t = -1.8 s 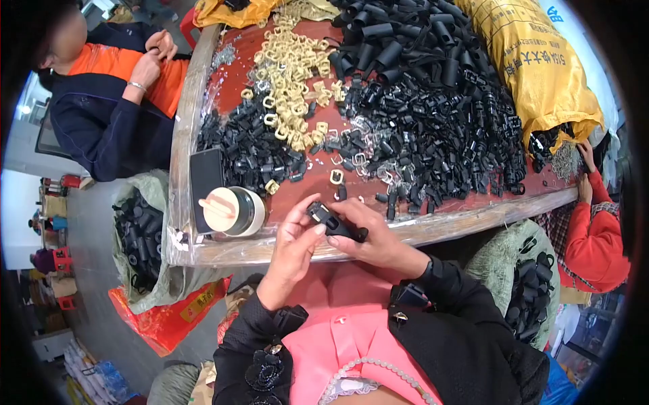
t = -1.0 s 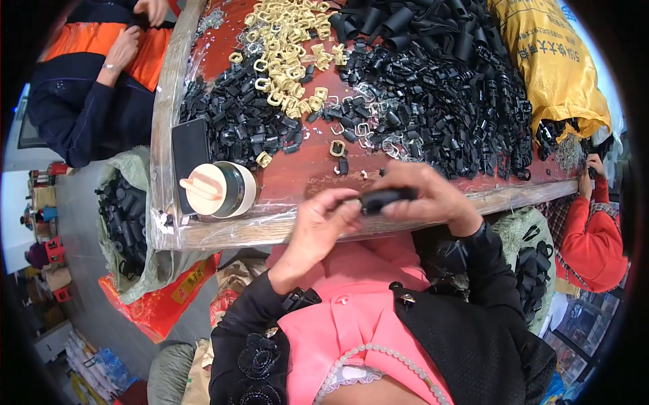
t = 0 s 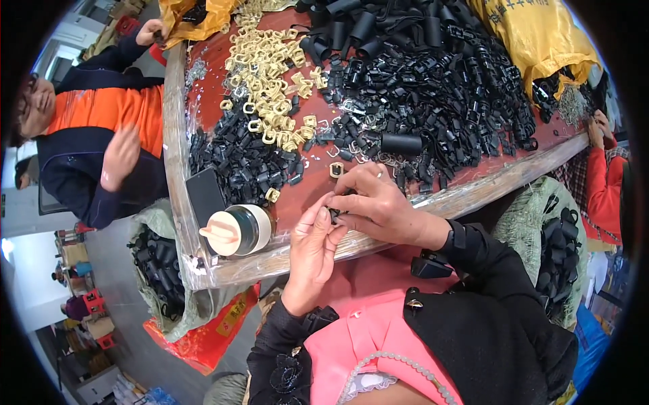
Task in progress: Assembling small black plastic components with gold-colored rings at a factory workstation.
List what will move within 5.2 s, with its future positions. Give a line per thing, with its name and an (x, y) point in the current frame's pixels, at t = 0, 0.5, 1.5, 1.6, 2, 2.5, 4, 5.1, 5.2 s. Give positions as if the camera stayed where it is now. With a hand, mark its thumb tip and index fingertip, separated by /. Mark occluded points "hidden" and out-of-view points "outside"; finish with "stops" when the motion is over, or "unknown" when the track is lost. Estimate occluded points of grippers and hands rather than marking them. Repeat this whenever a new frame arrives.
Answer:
black cylindrical shell with loop: (402, 144) (402, 144) (402, 144) (402, 144) (402, 144) (402, 144) (402, 144) (384, 212) (382, 210)
black plastic inner mechanism: (334, 214) (333, 215) (342, 207) (341, 207) (350, 205) (349, 198) (361, 194) (367, 220) (365, 218)
left hand: (322, 212)/(329, 195) (322, 211)/(328, 194) (329, 213)/(335, 196) (330, 212)/(337, 197) (339, 205)/(350, 192) (344, 195)/(358, 183) (349, 197)/(356, 187) (354, 217)/(360, 208) (354, 217)/(359, 207)
right hand: (347, 221)/(334, 201) (347, 219)/(335, 205) (342, 220)/(345, 197) (340, 224)/(344, 197) (337, 222)/(351, 199) (344, 210)/(348, 193) (422, 124)/(422, 113) (378, 225)/(373, 208) (376, 221)/(374, 206)

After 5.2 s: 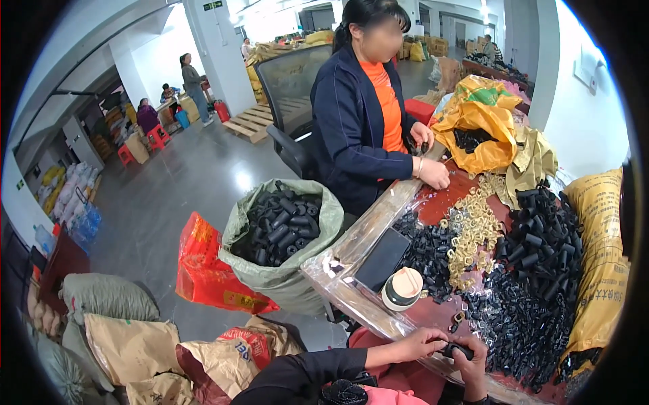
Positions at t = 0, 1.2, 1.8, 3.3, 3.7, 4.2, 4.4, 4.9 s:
black cylindrical shell with loop: (461, 351) (463, 352) (452, 355) (448, 334) stops
black plastic inner mechanism: (447, 349) (445, 347) (437, 348) (441, 316) stops
left hand: (445, 343)/(448, 342) (440, 339)/(442, 338) (440, 344)/(442, 343) (437, 327)/(441, 296) (438, 327)/(439, 305) (440, 333)/(442, 313) stops
right hand: (453, 354)/(457, 347) (458, 350)/(461, 347) (442, 360)/(453, 349) (465, 337)/(451, 307) (472, 338)/(447, 309) (470, 335)/(448, 310) (469, 336)/(446, 312) (471, 328)/(446, 308)

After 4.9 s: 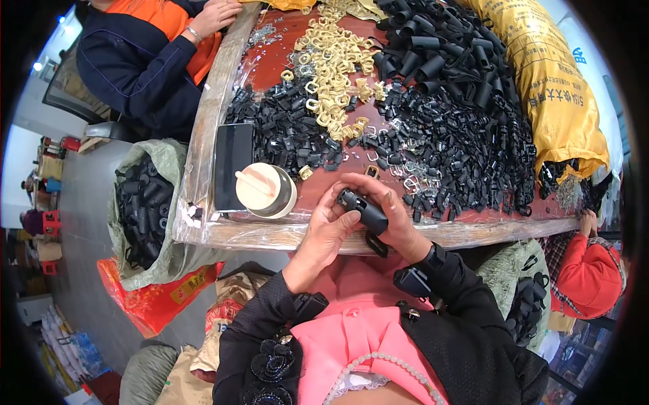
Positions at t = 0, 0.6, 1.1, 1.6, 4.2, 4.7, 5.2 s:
left hand: (357, 214)/(349, 182) (356, 215)/(353, 191) (356, 213)/(352, 183) (360, 207)/(360, 183) (365, 210)/(370, 186) stops
right hand: (392, 197)/(346, 177) (393, 204)/(346, 184) (393, 197)/(347, 188) (369, 210)/(351, 195) unknown

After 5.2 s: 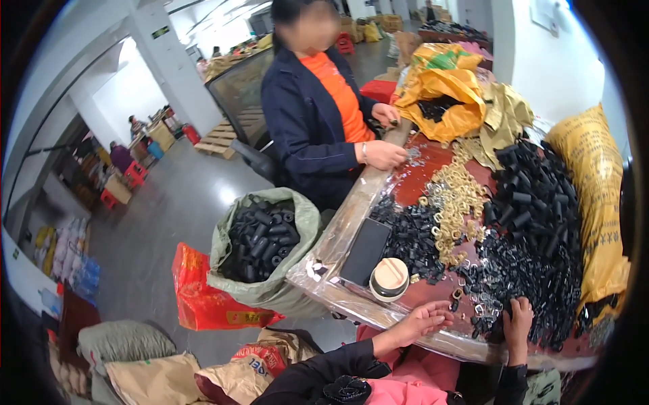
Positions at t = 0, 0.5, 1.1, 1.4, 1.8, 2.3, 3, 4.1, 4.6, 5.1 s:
black plastic inner mechanism: hidden hidden hidden hidden hidden hidden hidden hidden (446, 320) (436, 302)
left hand: (441, 316)/(450, 301) (441, 318)/(452, 303) (442, 318)/(452, 303) (441, 319)/(452, 304) (442, 319)/(452, 304) (452, 314)/(460, 298) (447, 320)/(457, 303) (437, 320)/(447, 306) (447, 324)/(452, 301) (435, 302)/(441, 297)
right hand: (507, 314)/(513, 303) (511, 309)/(513, 303) (512, 309)/(513, 305) (513, 310)/(514, 306) (513, 311)/(514, 306) (515, 302)/(518, 296) (504, 299)/(507, 287) (505, 261)/(510, 250) (452, 320)/(449, 315) (470, 282)/(471, 280)

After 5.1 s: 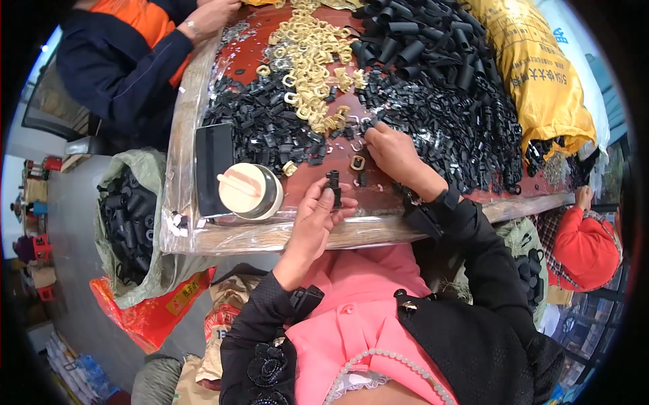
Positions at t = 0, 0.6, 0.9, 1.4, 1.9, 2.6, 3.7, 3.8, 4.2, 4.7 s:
black plastic inner mechanism: (334, 188) (335, 198) (346, 203) (350, 202) (337, 200) (329, 196) (362, 179) (362, 179) (342, 169) (365, 193)
left hand: (331, 191)/(337, 179) (352, 202)/(353, 189) (366, 204)/(366, 197) (368, 199)/(366, 197) (360, 196)/(358, 197) (350, 192)/(353, 195) (349, 185)/(353, 175) (347, 184)/(351, 172) (337, 176)/(346, 168) (356, 196)/(366, 193)
right hand: (370, 144)/(371, 140) (382, 173)/(382, 169) (370, 193)/(367, 186) (371, 193)/(367, 187) (373, 190)/(374, 183) (364, 201)/(364, 194) (376, 191)/(378, 191) (377, 190)/(380, 189) (377, 187)/(380, 185) (370, 207)/(371, 204)

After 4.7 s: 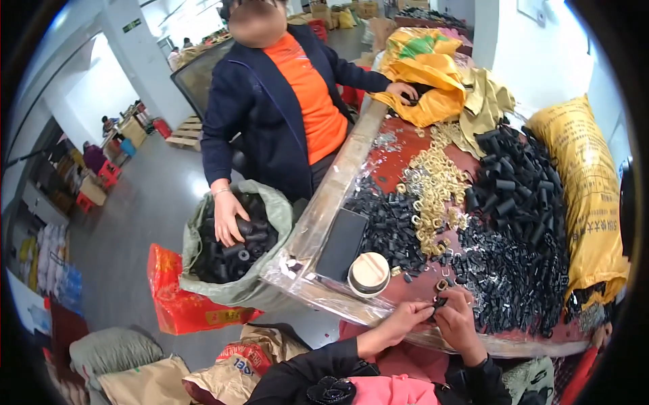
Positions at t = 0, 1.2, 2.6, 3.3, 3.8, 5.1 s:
black plastic inner mechanism: (438, 305) (433, 302) (425, 298) stops
small silver metal clip: hidden hidden (450, 276) (435, 300) (430, 308) (436, 303)
left hand: (431, 306)/(438, 306) (422, 303)/(430, 304) (417, 301)/(425, 299) stops
right hand: (438, 315)/(440, 313) (438, 328)/(439, 315) (451, 281)/(454, 281) (435, 307)/(435, 306) (435, 306)/(434, 311) (440, 301)/(440, 305)

